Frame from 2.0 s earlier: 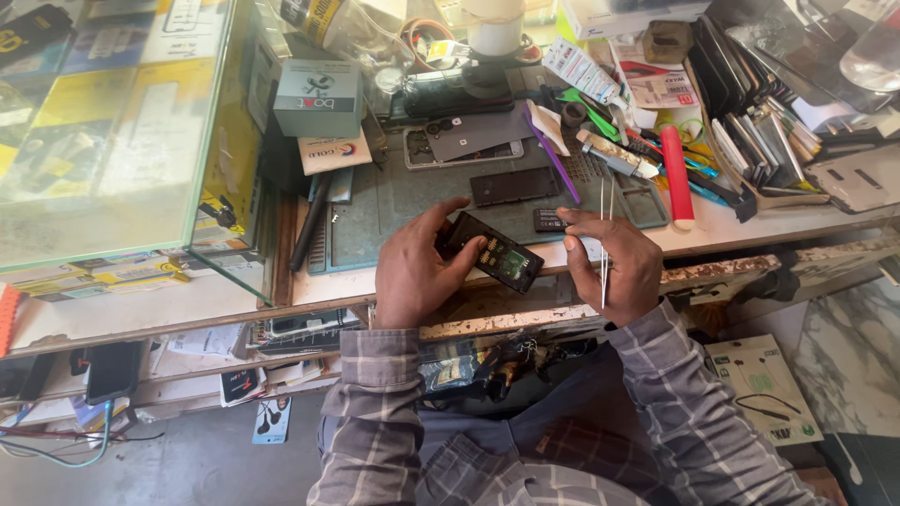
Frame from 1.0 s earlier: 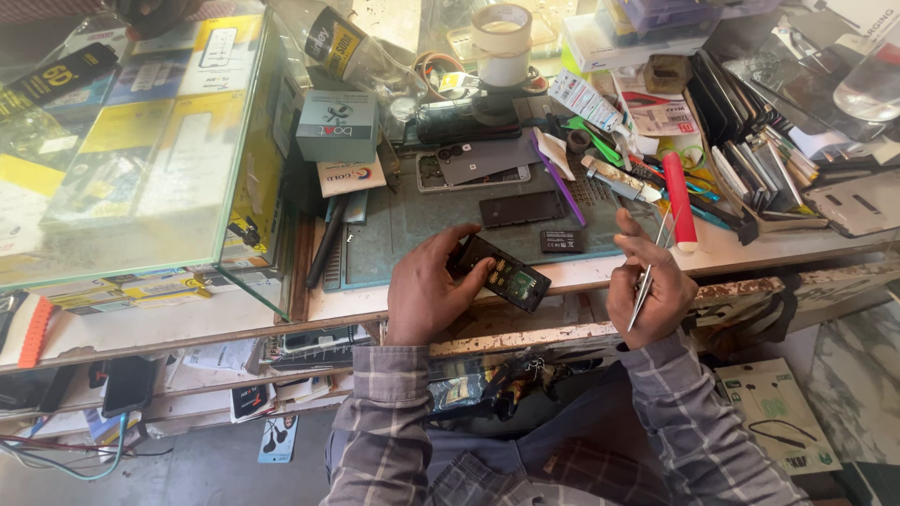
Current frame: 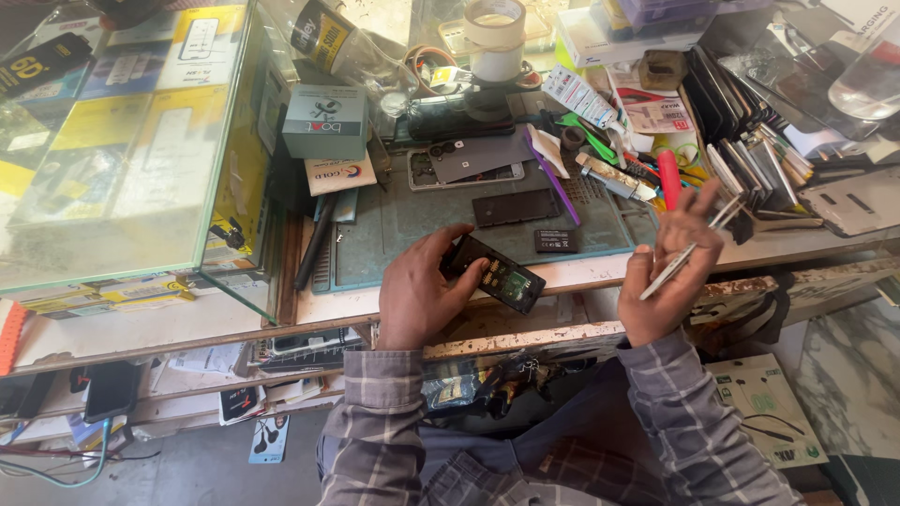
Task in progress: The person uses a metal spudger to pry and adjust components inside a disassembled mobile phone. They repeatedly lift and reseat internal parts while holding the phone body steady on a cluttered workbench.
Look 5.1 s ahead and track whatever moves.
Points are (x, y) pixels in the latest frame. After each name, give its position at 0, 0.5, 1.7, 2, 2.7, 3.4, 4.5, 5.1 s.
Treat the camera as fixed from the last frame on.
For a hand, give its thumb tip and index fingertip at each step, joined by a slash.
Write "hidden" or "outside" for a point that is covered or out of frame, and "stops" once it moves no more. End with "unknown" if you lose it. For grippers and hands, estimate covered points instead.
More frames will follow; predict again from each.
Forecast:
metal tweezers: (690, 249) (658, 267) (627, 268) (627, 271) (770, 224) (793, 221) (653, 289) (628, 265)
right hand: (649, 242)/(683, 221) (630, 249)/(633, 255) (602, 256)/(596, 254) (604, 259)/(599, 255) (708, 199)/(742, 205) (751, 189)/(762, 183) (622, 244)/(620, 241) (608, 248)/(593, 246)

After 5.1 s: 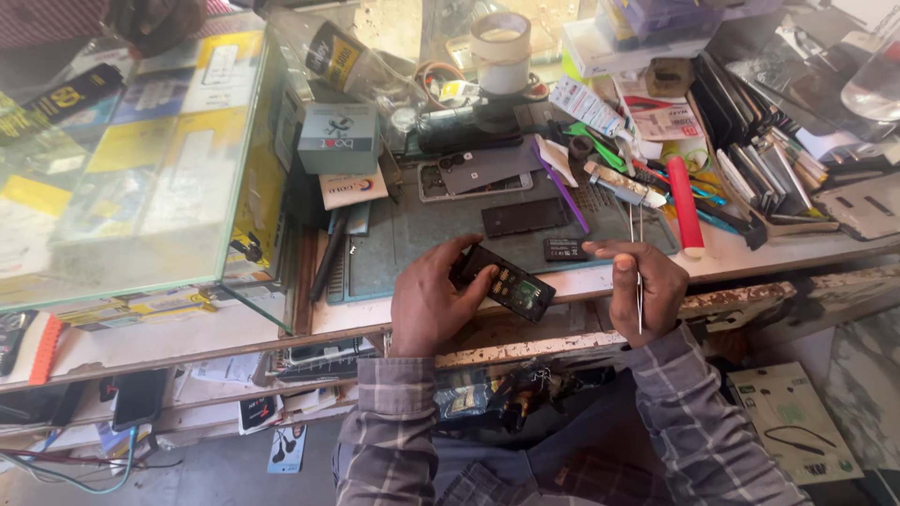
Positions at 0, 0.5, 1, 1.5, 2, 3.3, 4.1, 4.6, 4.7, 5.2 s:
metal tweezers: (638, 270) (644, 256) (702, 242) (705, 245) (734, 205) (590, 292) (768, 244) (679, 272) (742, 248) (644, 256)
right hand: (618, 254)/(604, 252) (602, 224)/(608, 216) (660, 212)/(679, 206) (661, 219)/(680, 218) (684, 193)/(681, 184) (556, 293)/(570, 297) (710, 213)/(754, 196) (637, 283)/(622, 258) (657, 229)/(689, 201) (606, 252)/(616, 234)

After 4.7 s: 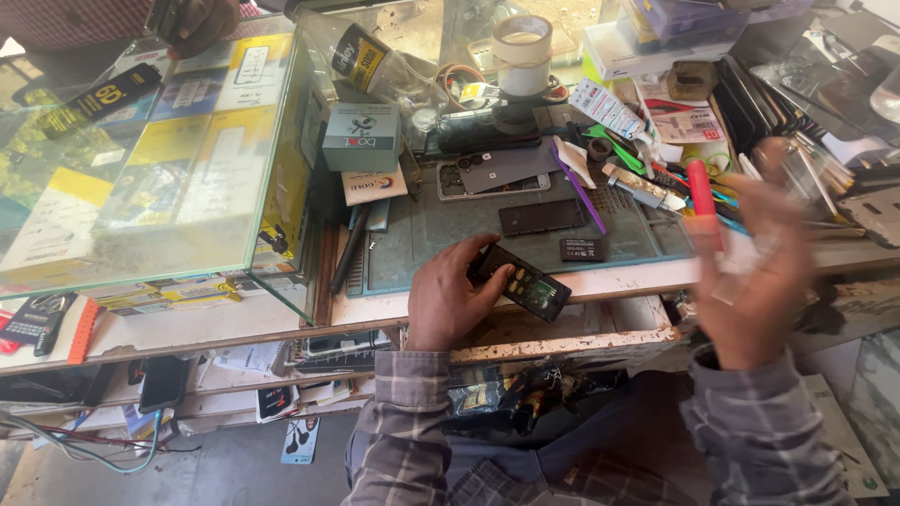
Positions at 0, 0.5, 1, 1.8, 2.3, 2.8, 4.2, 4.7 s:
metal tweezers: (766, 253) (665, 260) (658, 268) (831, 179) (708, 190) (585, 68) (632, 246) (634, 145)
right hand: (679, 232)/(713, 205) (626, 255)/(636, 238) (601, 254)/(626, 221) (802, 174)/(824, 174) (688, 152)/(698, 171) (490, 141)/(507, 94) (604, 221)/(600, 192) (610, 124)/(612, 93)

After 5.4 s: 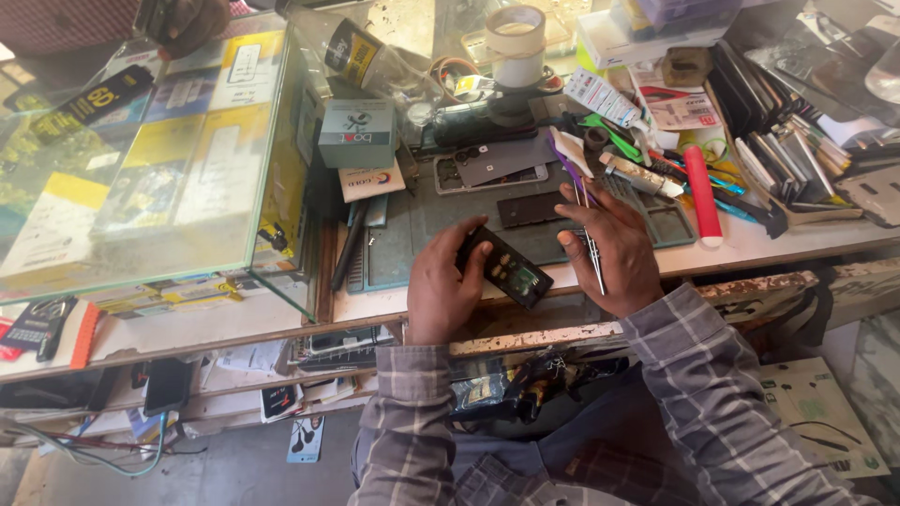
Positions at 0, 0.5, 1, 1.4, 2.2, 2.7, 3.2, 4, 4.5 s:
opened black mobile phone: (505, 267) (512, 266) (500, 263) (500, 258) (507, 269) (507, 267) (506, 266) (493, 253) (498, 255)
metal tweezers: (589, 236) outside (585, 133) (288, 287) (630, 263) (595, 274) (589, 275) (646, 247) (627, 250)
left hand: (487, 245)/(482, 219) (494, 241)/(488, 223) (479, 242)/(471, 226) (479, 247)/(469, 226) (489, 245)/(480, 226) (489, 245)/(480, 224) (489, 244)/(480, 222) (471, 233)/(457, 215) (496, 245)/(465, 214)
right hand: (563, 236)/(565, 210) (853, 172)/outside (560, 175)/(534, 141) (242, 330)/(203, 294) (662, 238)/(593, 228) (569, 272)/(570, 246) (564, 267)/(567, 251) (641, 238)/(618, 222) (607, 240)/(594, 224)

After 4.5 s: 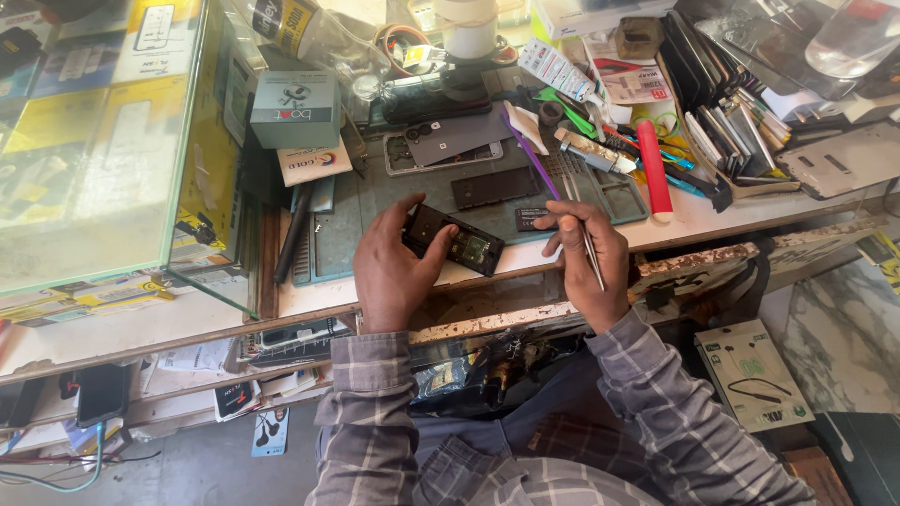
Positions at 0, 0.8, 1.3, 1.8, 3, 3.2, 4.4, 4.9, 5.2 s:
metal tweezers: (585, 232) (551, 234) (586, 203) (556, 230) (674, 117) (667, 133) hidden hidden hidden
small black phone battery: (536, 219) (530, 219) (539, 185) (522, 220) (632, 88) (627, 103) hidden hidden hidden
right hand: (565, 221)/(552, 205) (527, 232)/(533, 214) (535, 200)/(564, 196) (516, 235)/(533, 227) (640, 90)/(656, 89) (631, 111)/(655, 104) unknown

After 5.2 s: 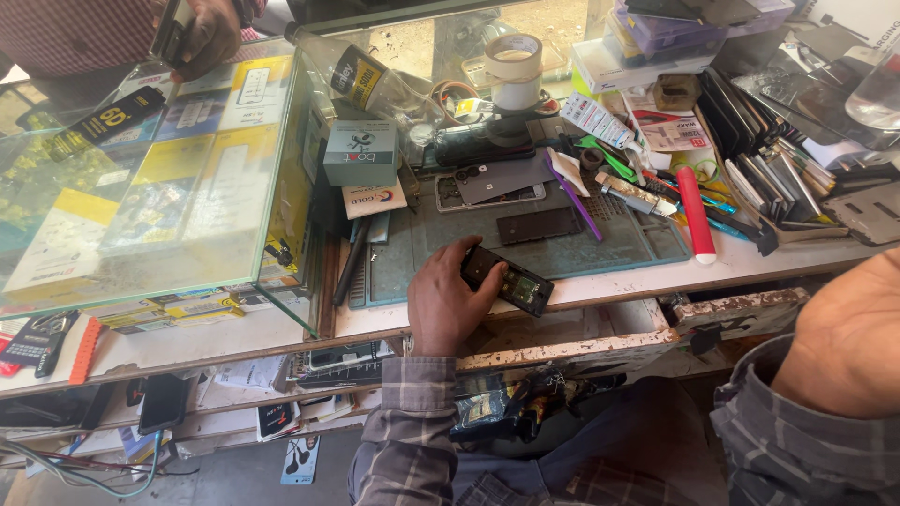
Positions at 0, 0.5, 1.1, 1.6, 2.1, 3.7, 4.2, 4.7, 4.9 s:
small black phone battery: hidden (655, 186) (653, 213) (651, 229) (653, 239) hidden hidden hidden hidden

